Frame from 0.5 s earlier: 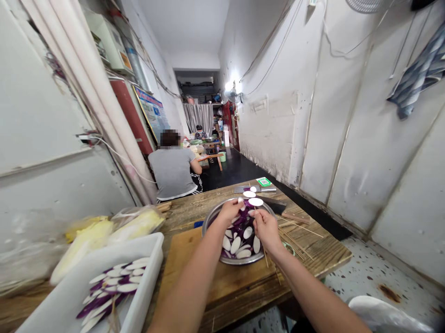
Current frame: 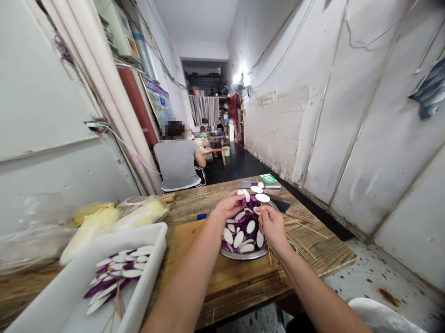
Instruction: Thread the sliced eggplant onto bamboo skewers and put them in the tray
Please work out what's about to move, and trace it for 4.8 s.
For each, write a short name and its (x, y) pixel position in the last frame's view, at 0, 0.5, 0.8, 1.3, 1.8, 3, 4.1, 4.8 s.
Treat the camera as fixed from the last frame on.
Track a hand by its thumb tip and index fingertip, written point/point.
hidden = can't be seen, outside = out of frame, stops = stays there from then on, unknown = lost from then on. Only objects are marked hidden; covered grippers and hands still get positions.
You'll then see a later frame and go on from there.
bamboo skewer with eggplant slices: hidden (253, 203) (246, 207) (246, 208) (246, 208) (246, 208) (248, 208) (253, 202)
purple eggplant slice: (244, 196) (236, 191) (233, 189) (233, 189) (233, 189) (234, 190) (238, 191) (246, 181)
left hand: (247, 195)/(245, 192) (240, 190)/(239, 188) (233, 187)/(235, 187) (231, 186)/(233, 186) (231, 186)/(233, 186) (231, 188)/(232, 187) (237, 191)/(238, 191) (249, 189)/(252, 191)

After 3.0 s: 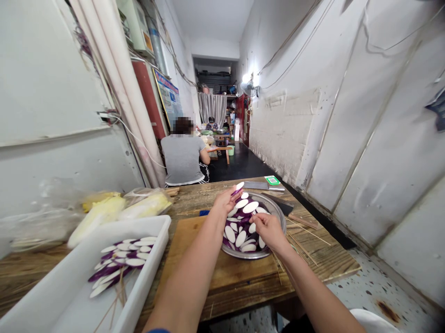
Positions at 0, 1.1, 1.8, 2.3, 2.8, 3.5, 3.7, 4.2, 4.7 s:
bamboo skewer with eggplant slices: (250, 208) (252, 208) (258, 202) (262, 202) (258, 205) (255, 207) (256, 206) (253, 208) (259, 204)
purple eggplant slice: (238, 189) (243, 191) (252, 181) (259, 181) (253, 183) (248, 185) (249, 185) (245, 187) (254, 183)
left hand: (236, 187)/(237, 186) (242, 190)/(242, 191) (254, 189)/(258, 191) (260, 200)/(262, 201) (255, 190)/(256, 192) (252, 188)/(253, 191) (254, 191)/(253, 192) (244, 185)/(245, 187) (245, 183)/(253, 189)
right hand: (254, 217)/(249, 223) (256, 215)/(251, 222) (260, 210)/(255, 217) (263, 210)/(257, 217) (261, 213)/(255, 219) (259, 214)/(252, 220) (259, 215)/(252, 220) (256, 215)/(250, 221) (261, 209)/(255, 216)

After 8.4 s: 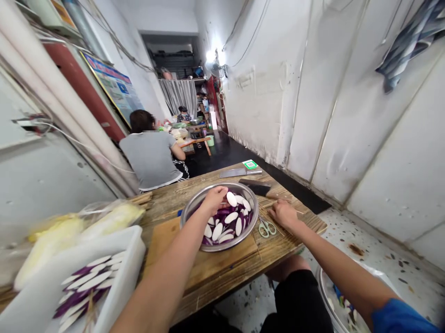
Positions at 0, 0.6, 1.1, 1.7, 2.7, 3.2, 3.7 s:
thin bamboo skewer: hidden (285, 210) (267, 211) (237, 213) stops
purple eggplant slice: (231, 199) (232, 195) (227, 187) (218, 184) stops
left hand: (230, 188)/(229, 190) (228, 193)/(225, 189) (224, 187)/(225, 186) (214, 183)/(215, 181) (207, 183)/(208, 182) (210, 183)/(209, 181) (212, 183)/(212, 181)

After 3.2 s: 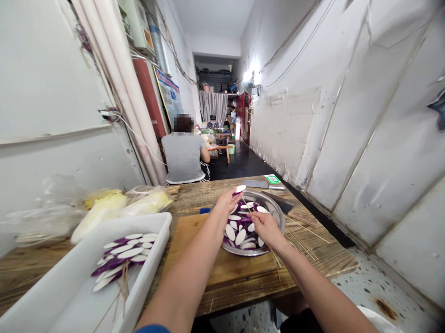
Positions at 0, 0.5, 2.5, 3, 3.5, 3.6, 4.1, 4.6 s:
thin bamboo skewer: (259, 227) (259, 225) (270, 221) (266, 222) (262, 223) stops
purple eggplant slice: (240, 190) (242, 190) (273, 197) (264, 199) (256, 201) (253, 203) (250, 206) (249, 207)
purple eggplant slice: hidden hidden hidden (247, 208) (241, 193) (238, 192) stops
left hand: (237, 188)/(236, 187) (239, 189)/(239, 187) (252, 208)/(254, 208) (250, 216)/(250, 212) (242, 187)/(243, 191) (238, 185)/(240, 190) (238, 187)/(240, 186) (235, 188)/(237, 187)
right hand: (252, 216)/(245, 216) (252, 215)/(245, 217) (269, 204)/(265, 207) unknown

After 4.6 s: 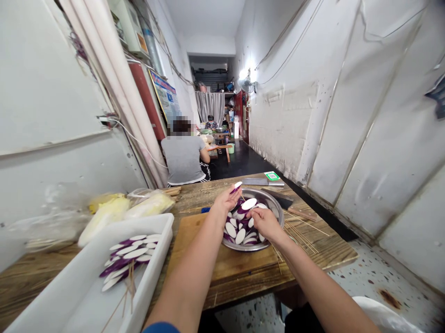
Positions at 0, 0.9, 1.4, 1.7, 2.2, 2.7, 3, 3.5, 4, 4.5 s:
purple eggplant slice: (236, 187) (238, 187) (241, 187) (242, 187) (244, 188) stops
left hand: (234, 186)/(236, 185) (237, 187)/(237, 185) (239, 188)/(240, 186) (239, 188)/(241, 186) (242, 189)/(244, 187) (247, 189)/(248, 189) (236, 184)/(245, 185) unknown
right hand: (252, 212)/(246, 218) (253, 213)/(246, 218) (253, 212)/(247, 217) (254, 212)/(247, 217) (255, 211)/(249, 217) (256, 210)/(250, 215) (257, 209)/(251, 213) (257, 209)/(251, 214) (255, 210)/(251, 216) (254, 206)/(253, 211)

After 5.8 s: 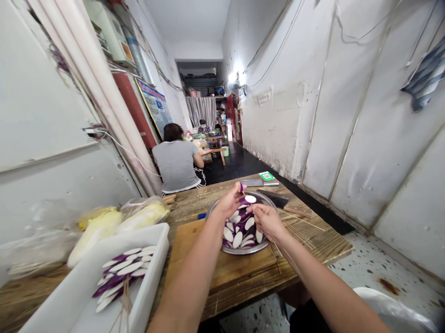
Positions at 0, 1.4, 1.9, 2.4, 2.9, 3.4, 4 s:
purple eggplant slice: (241, 188) hidden hidden (255, 188) (253, 189) (240, 197) (240, 197)
purple eggplant slice: hidden hidden hidden (247, 210) (241, 197) (235, 189) (232, 186)
left hand: (238, 182)/(244, 186) (241, 191)/(243, 193) (248, 222)/(247, 219) (251, 217)/(250, 218) (246, 198)/(246, 198) (232, 189)/(232, 189) (229, 188)/(229, 188)

